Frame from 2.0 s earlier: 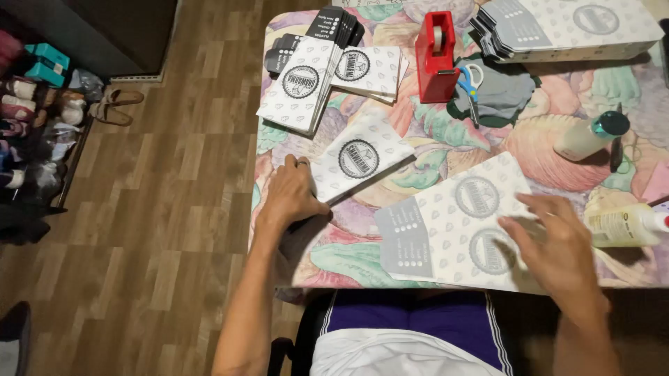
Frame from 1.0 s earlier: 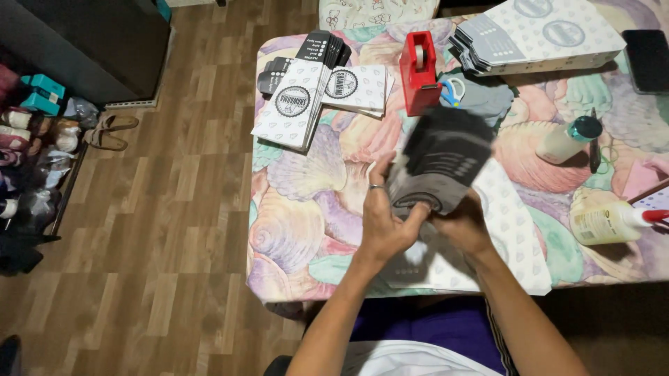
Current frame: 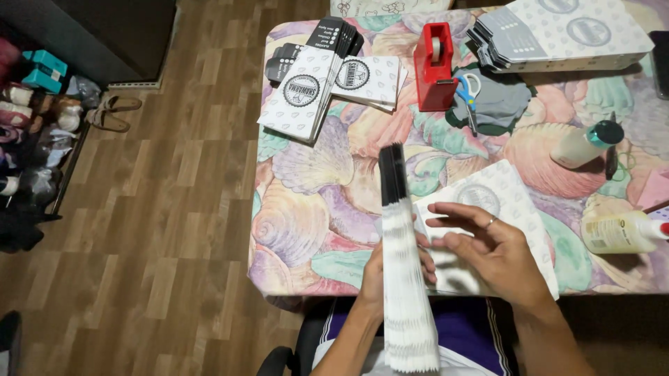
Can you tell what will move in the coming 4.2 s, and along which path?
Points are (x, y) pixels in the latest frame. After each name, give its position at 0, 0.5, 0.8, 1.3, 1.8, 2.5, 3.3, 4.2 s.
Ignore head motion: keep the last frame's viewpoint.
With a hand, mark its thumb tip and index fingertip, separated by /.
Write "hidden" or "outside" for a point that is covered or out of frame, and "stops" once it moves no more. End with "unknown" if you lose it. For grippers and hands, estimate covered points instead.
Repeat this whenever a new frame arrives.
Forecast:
bundle of folded shawarma wrappers: (402, 266) (425, 277) (428, 281) (437, 283) (439, 282) (441, 284) (443, 283) (427, 276)
left hand: (400, 241)/(418, 219) (415, 269)/(421, 250) (417, 272)/(422, 258) (416, 270)/(421, 255) (416, 269)/(424, 248) (419, 270)/(427, 247) (419, 270)/(427, 243) (408, 267)/(406, 243)
right hand: (446, 239)/(437, 209) (449, 277)/(446, 234) (451, 280)/(447, 238) (463, 273)/(458, 248) (456, 286)/(456, 261) (459, 287)/(458, 270) (459, 287)/(455, 272) (445, 271)/(441, 260)

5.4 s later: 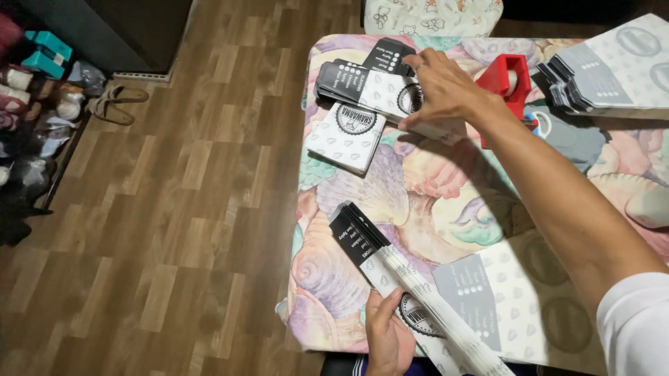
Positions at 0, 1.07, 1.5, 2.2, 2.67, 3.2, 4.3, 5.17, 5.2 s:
bundle of folded shawarma wrappers: (410, 295) (417, 293) (405, 299) (523, 367) (396, 243) (403, 243) (410, 252) stops
flat unfolded shawarma wrapper sheets: (523, 296) (523, 296) (523, 296) (523, 296) (523, 296) (523, 296) (536, 287) (552, 293) (552, 293)
left hand: (399, 291)/(390, 267) (400, 288)/(392, 265) (388, 295)/(374, 266) (436, 330)/(471, 314) (372, 237)/(352, 228) (395, 262)/(357, 199) (505, 360)/(484, 302) (512, 359)/(487, 321) (515, 362)/(489, 322)
right hand: (399, 132)/(405, 59) (402, 150)/(427, 86) (463, 334)/(453, 315) (581, 342)/(560, 332) (567, 367)/(591, 316) (575, 366)/(595, 320) (588, 371)/(624, 321) (582, 364)/(609, 329) (583, 364)/(609, 330)

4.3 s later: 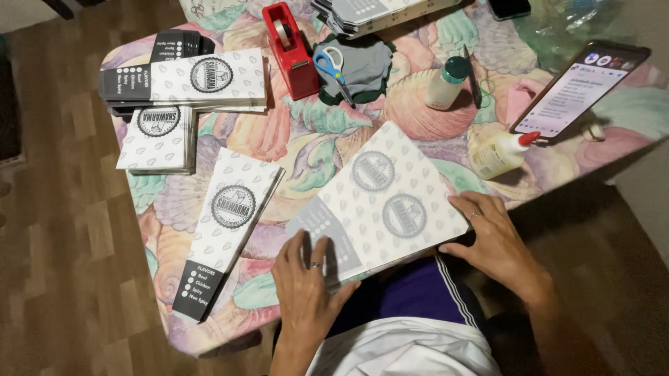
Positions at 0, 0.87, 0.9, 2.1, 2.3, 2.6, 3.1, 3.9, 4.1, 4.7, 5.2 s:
left hand: (361, 279)/(324, 240) (358, 277)/(326, 256) (359, 278)/(326, 256) (357, 276)/(354, 271) (357, 275)/(353, 273) (355, 276)/(353, 271) stops
right hand: (444, 252)/(450, 199) (431, 250)/(435, 212) (431, 250)/(435, 213) (562, 140)/(568, 131) (560, 138)/(561, 132) (572, 153)/(590, 142) (449, 249)/(445, 233) (571, 156)/(594, 143) (557, 139)/(591, 125) (415, 256)/(414, 245) (418, 256)/(415, 244)

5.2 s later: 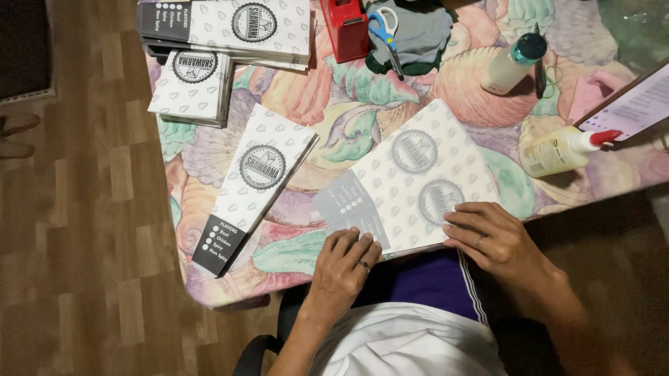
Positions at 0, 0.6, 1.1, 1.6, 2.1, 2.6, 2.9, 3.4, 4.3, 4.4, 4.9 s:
left hand: (379, 251)/(378, 244) (386, 249)/(378, 245) (384, 242)/(378, 244) (378, 242)/(375, 243) (331, 265)/(321, 241) (343, 262)/(339, 244) (341, 260)/(337, 243) (340, 257)/(333, 237) (330, 256)/(318, 230) (333, 256)/(320, 230) (334, 255)/(324, 231)
right hand: (447, 243)/(447, 231) (449, 235)/(445, 227) (432, 237)/(435, 231) (420, 239)/(423, 231) (403, 248)/(401, 241) (406, 252)/(400, 244) stops

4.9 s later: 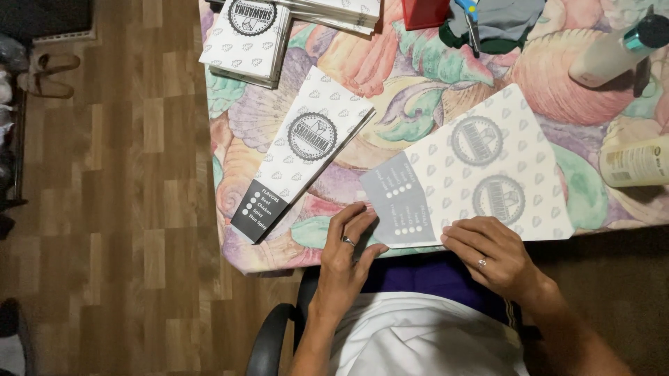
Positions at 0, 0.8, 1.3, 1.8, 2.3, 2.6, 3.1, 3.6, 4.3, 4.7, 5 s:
left hand: (381, 242)/(374, 215) (398, 249)/(397, 230) (397, 250)/(395, 233) (382, 240)/(363, 209) (373, 219)/(372, 209) (372, 220)/(373, 205) (377, 223)/(371, 206) (373, 219)/(368, 206) (376, 221)/(369, 207) (407, 240)/(404, 225) (404, 247)/(411, 237)
right hand: (455, 250)/(445, 238) (456, 248)/(443, 238) (456, 247)/(443, 237) (455, 246)/(443, 236) (456, 236)/(453, 231) (449, 240)/(448, 233) (443, 242)/(442, 240) (441, 240)/(440, 234) (442, 238)/(442, 234) (446, 235)/(443, 234) (448, 234)/(446, 236)

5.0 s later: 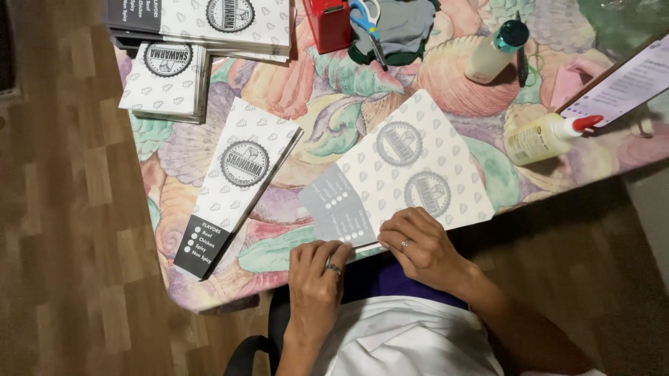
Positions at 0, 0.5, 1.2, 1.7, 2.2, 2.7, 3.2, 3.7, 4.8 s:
left hand: (342, 256)/(348, 245) (340, 251)/(342, 247) (334, 257)/(328, 257) (340, 251)/(334, 250) (335, 262)/(320, 236) (338, 254)/(333, 247) (340, 255)/(335, 245) (339, 254)/(336, 252) (341, 243)/(332, 252)
right hand: (382, 235)/(380, 238) (383, 240)/(381, 239) (397, 244)/(390, 239) (390, 237)/(389, 237) (385, 240)/(384, 239) (386, 241)/(384, 239) (392, 248)/(387, 243) (387, 239)/(385, 238) (383, 230)/(381, 229)

